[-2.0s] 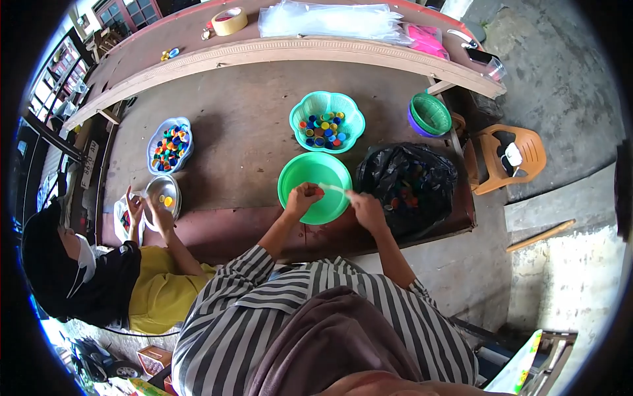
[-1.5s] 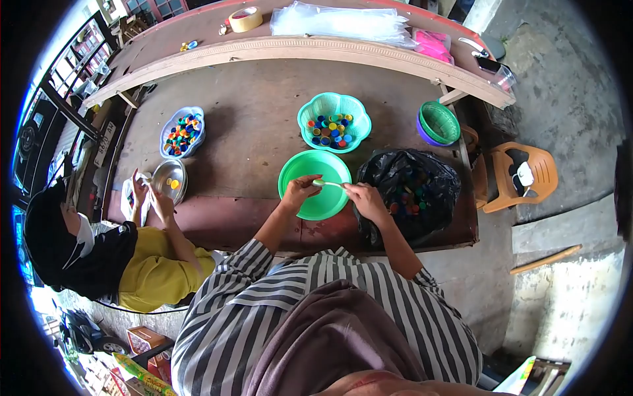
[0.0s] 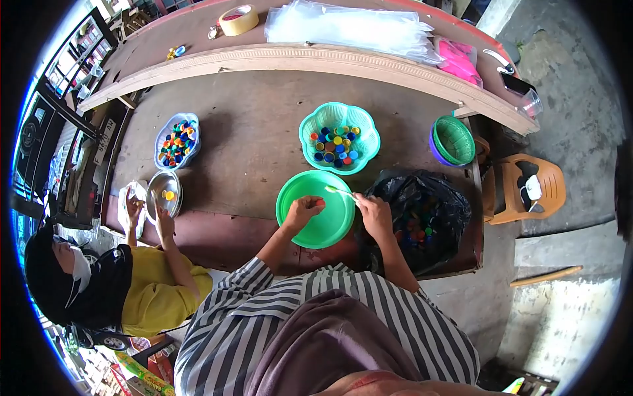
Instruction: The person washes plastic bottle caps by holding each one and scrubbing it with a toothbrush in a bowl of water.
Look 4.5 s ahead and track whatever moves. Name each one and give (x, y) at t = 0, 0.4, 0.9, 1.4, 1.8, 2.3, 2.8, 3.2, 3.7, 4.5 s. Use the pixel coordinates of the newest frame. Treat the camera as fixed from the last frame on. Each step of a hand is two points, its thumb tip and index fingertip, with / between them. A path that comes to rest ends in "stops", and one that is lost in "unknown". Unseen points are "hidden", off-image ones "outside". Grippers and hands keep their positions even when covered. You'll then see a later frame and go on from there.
green and white toothbrush: (344, 193) (370, 186) (353, 194) (327, 218) (333, 219) (332, 219) (332, 218) (329, 220) stops
orange-red bottle cap: (319, 204) (339, 161) stops
left hand: (322, 206)/(322, 199) (334, 165)/(333, 148) (293, 218)/(297, 213) (310, 209)/(314, 209) (308, 212)/(313, 213) (307, 211)/(315, 213) (305, 211)/(313, 213) (305, 212)/(313, 214) (316, 216)/(311, 211) (312, 218)/(312, 211)
right hand: (360, 203)/(358, 194) (381, 201)/(380, 191) (366, 206)/(365, 196) (336, 239)/(334, 221) (344, 242)/(343, 222) (342, 242)/(340, 222) (342, 243)/(340, 222) (340, 241)/(337, 223) (340, 239)/(337, 223) (338, 237)/(334, 221)

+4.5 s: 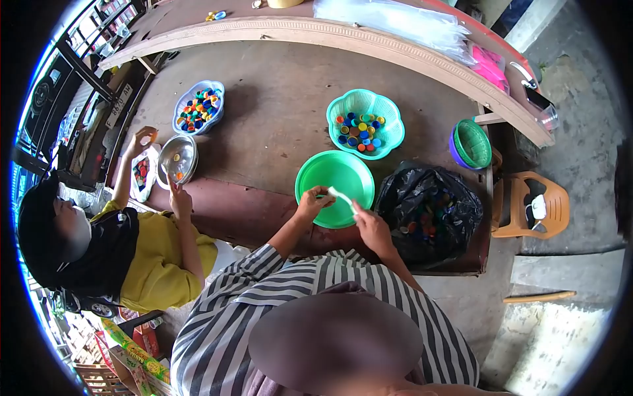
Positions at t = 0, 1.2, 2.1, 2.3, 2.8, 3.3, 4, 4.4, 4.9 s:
green and white toothbrush: (345, 199) (343, 203) (359, 197) (360, 191) (355, 198) (350, 202) (341, 203) (356, 194) (350, 196)
yellow bottle cap: (323, 195) (324, 200) (327, 196) (322, 194) (335, 198) (341, 202) (342, 193) (348, 189) (351, 184)

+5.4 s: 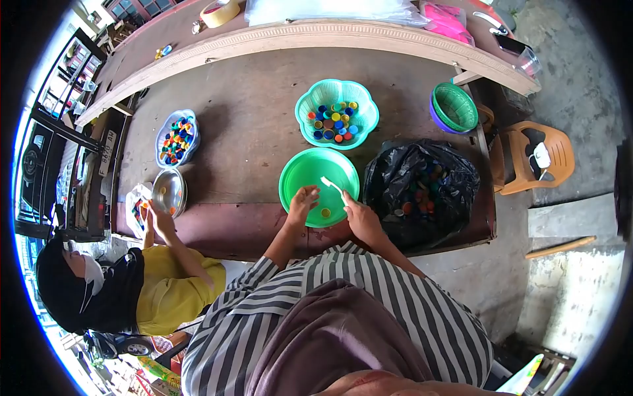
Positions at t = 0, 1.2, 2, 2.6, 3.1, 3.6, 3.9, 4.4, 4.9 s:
green and white toothbrush: (337, 189) (337, 194) (335, 196) (332, 195) (328, 196) stops
yellow bottle cap: (325, 213) (325, 213) (314, 194) (310, 193) (305, 193) (307, 194) (304, 197) stops
left hand: (313, 190)/(316, 186) (319, 192)/(317, 191) (326, 195)/(319, 192) (313, 190)/(315, 188) (308, 189)/(311, 189) (310, 189)/(313, 187) (322, 199)/(318, 193) (319, 199)/(317, 189) (318, 195)/(318, 191)

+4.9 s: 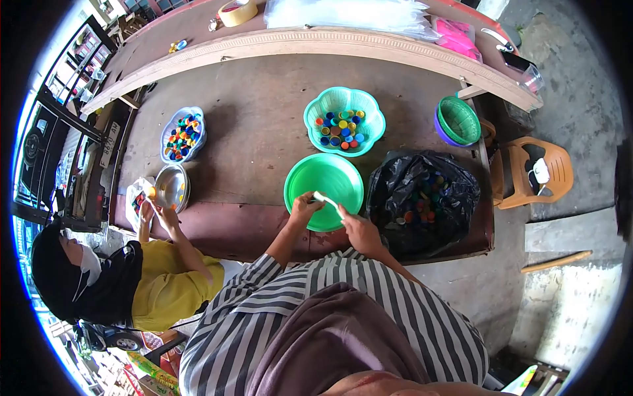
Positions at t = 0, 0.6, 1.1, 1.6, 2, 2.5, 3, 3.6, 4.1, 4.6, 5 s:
green and white toothbrush: (331, 203) (331, 204) (331, 203) (329, 202) (345, 197) (346, 198) (345, 196) (340, 195) (340, 196) (340, 198) (334, 197)
yellow bottle cap: (313, 200) (313, 196) (316, 196) (312, 196) (320, 196) (320, 195) (318, 193) (319, 188) stops
left hand: (322, 200)/(322, 196) (321, 198)/(323, 191) (320, 195)/(320, 190) (321, 198)/(321, 192) (324, 199)/(325, 193) (322, 197)/(323, 191) (323, 196)/(323, 190) (315, 185)/(323, 184) stops

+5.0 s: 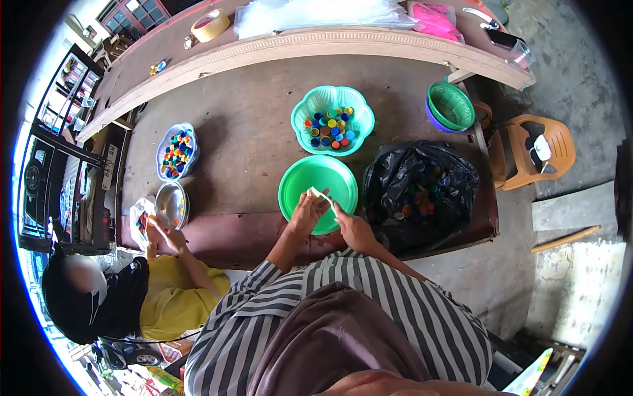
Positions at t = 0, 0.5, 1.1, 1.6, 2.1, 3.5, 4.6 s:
green and white toothbrush: (327, 199) (346, 186) (434, 176) (423, 173) (426, 175) (323, 179) (326, 174)
left hand: (310, 192)/(316, 187) (316, 190)/(320, 187) (341, 168)/(341, 157) (314, 208)/(316, 202) (316, 208)/(318, 203) (314, 197)/(314, 190) (328, 199)/(325, 193)
right hand: (339, 219)/(338, 201) (353, 208)/(354, 191) (425, 189)/(430, 184) (415, 188)/(427, 176) (419, 190)/(427, 184) (324, 196)/(327, 190) (326, 194)/(328, 187)

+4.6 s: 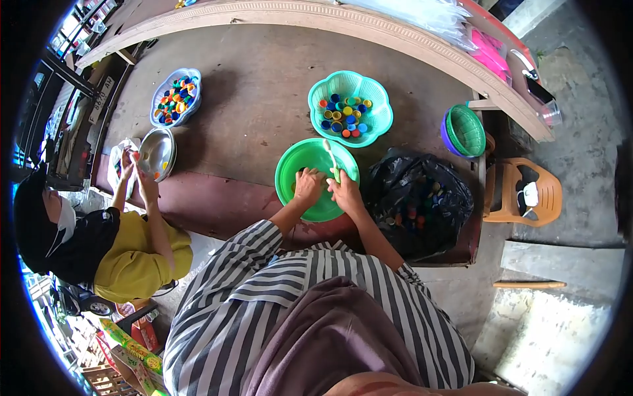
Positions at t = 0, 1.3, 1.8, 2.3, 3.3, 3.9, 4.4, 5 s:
green and white toothbrush: (333, 161) (344, 181) (336, 186) (345, 180) (337, 190) (345, 185) (342, 184) (330, 185)
left hand: (325, 186)/(324, 179) (317, 173)/(323, 179) (310, 171)/(318, 173) (321, 181)/(322, 175) (311, 177)/(319, 182) (316, 180)/(319, 177) stops
right hand: (328, 182)/(330, 175) (349, 206)/(351, 187) (344, 210)/(343, 191) (349, 204)/(349, 186) (344, 215)/(344, 196) (348, 208)/(350, 190) (347, 209)/(349, 191) (343, 210)/(344, 193)

